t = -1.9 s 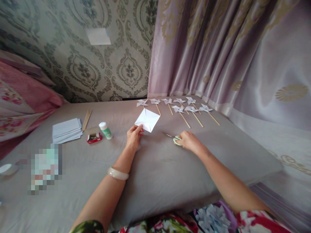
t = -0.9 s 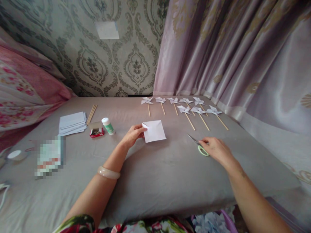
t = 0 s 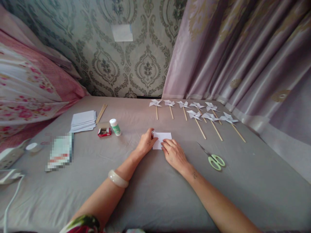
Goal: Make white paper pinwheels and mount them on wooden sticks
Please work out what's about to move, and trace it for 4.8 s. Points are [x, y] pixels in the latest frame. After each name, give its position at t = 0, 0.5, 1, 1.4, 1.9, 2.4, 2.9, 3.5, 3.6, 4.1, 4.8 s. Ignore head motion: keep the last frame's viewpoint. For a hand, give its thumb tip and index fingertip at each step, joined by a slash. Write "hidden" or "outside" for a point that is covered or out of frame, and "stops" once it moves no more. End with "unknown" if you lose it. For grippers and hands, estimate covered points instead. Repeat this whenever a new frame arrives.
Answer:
green and white glue stick: [115, 127] [115, 127] [115, 127] [114, 128] [114, 127] [148, 129] [163, 136] [181, 131] [177, 134] [165, 134] [168, 134]
left hand: [156, 138]/[156, 131] [156, 139]/[156, 129] [154, 142]/[156, 134] [122, 133]/[122, 134] [120, 129]/[116, 129] [153, 134]/[151, 127] [167, 138]/[165, 136] [163, 151]/[163, 149] [165, 154]/[164, 151] [166, 155]/[164, 153] [165, 154]/[165, 149]
right hand: [163, 147]/[159, 145] [164, 149]/[160, 147] [165, 146]/[160, 145] [168, 145]/[163, 143] [169, 144]/[164, 143] [166, 143]/[166, 139] [166, 142]/[166, 136] [184, 127]/[184, 129] [177, 129]/[179, 130] [162, 134]/[165, 132] [164, 137]/[166, 138]

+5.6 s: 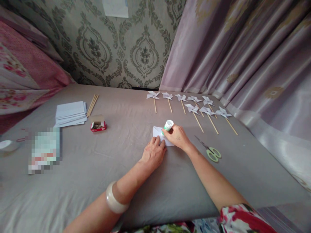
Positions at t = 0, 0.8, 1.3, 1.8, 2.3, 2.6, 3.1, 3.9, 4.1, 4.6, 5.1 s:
green and white glue stick: [167, 127] [168, 130] [168, 127] [166, 127] [168, 127] [169, 126] [180, 126] [169, 129] stops
right hand: [162, 130]/[164, 131] [164, 131]/[165, 131] [164, 130]/[164, 130] [162, 130]/[163, 130] [163, 130]/[164, 130] [165, 128]/[167, 130] [178, 119]/[180, 126] [164, 130]/[164, 131] stops

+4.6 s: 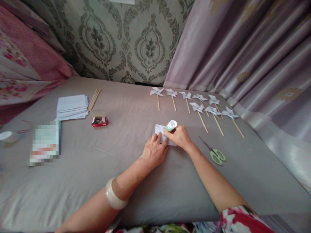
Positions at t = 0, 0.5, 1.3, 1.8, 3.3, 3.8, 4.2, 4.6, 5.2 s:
green and white glue stick: [171, 127] [173, 126] [172, 129] [172, 127] [173, 127] [170, 127] [173, 127] [174, 127] [191, 111]
left hand: [167, 148]/[167, 140] [167, 148]/[168, 141] [167, 148]/[169, 140] [167, 147]/[169, 139] [168, 148]/[169, 140] [168, 148]/[169, 140] [168, 148]/[169, 140] [168, 148]/[170, 140] [191, 124]/[183, 108]
right hand: [166, 130]/[167, 129] [167, 129]/[167, 130] [167, 131]/[167, 130] [166, 131]/[166, 130] [167, 132]/[166, 130] [166, 132]/[165, 130] [167, 132]/[165, 131] [167, 130]/[167, 129] [201, 106]/[194, 107]

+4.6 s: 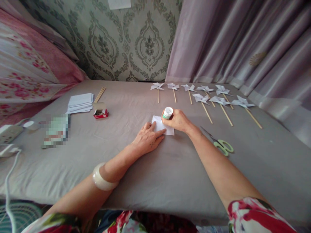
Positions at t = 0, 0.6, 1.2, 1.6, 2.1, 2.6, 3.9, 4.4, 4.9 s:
green and white glue stick: [168, 114] [170, 84] [122, 112] [118, 107] stops
left hand: [163, 137]/[166, 130] [170, 97]/[164, 83] [129, 116]/[126, 113] [125, 112]/[121, 109] [80, 125]/[69, 125] [105, 122]/[104, 123] [146, 123]/[149, 124] [156, 131]/[155, 125] [155, 131]/[155, 132]
right hand: [162, 119]/[163, 118] [183, 79]/[178, 83] [136, 131]/[140, 124] [137, 135]/[139, 129] [137, 136]/[139, 131] [136, 135]/[138, 133] [170, 132]/[168, 127] [171, 131]/[167, 132] [171, 132]/[168, 133]

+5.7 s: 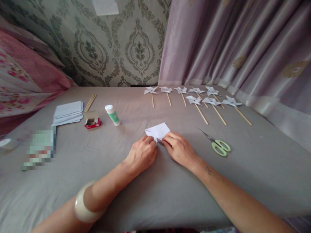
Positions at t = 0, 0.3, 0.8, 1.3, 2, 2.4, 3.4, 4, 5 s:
left hand: [153, 147]/[154, 149] [156, 148]/[156, 150] [158, 146]/[160, 141] [160, 145]/[161, 139] [160, 143]/[160, 141] [160, 143]/[159, 141] [163, 144]/[158, 141] [163, 143]/[164, 141] [155, 141]/[157, 140]
right hand: [163, 141]/[161, 145] [163, 140]/[161, 140] [163, 138]/[163, 135] [163, 139]/[163, 132] [162, 138]/[164, 132] [162, 138]/[163, 132] [175, 128]/[175, 127] [175, 130]/[174, 129] [172, 137]/[167, 140]

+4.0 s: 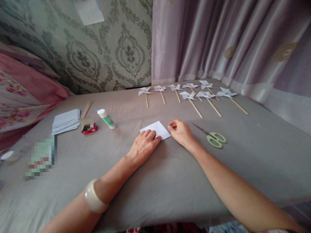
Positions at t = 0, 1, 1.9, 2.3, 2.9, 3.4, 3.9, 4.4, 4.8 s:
white paper square with diagonal slits: [156, 131] [155, 130] [152, 133] [150, 132] stops
left hand: [158, 141]/[160, 139] [149, 140]/[152, 139] [156, 147]/[153, 149] [158, 151]/[156, 148] [159, 152]/[155, 150] stops
right hand: [170, 127]/[168, 126] [166, 135]/[162, 138] [158, 140]/[156, 143] [157, 136]/[155, 136] stops

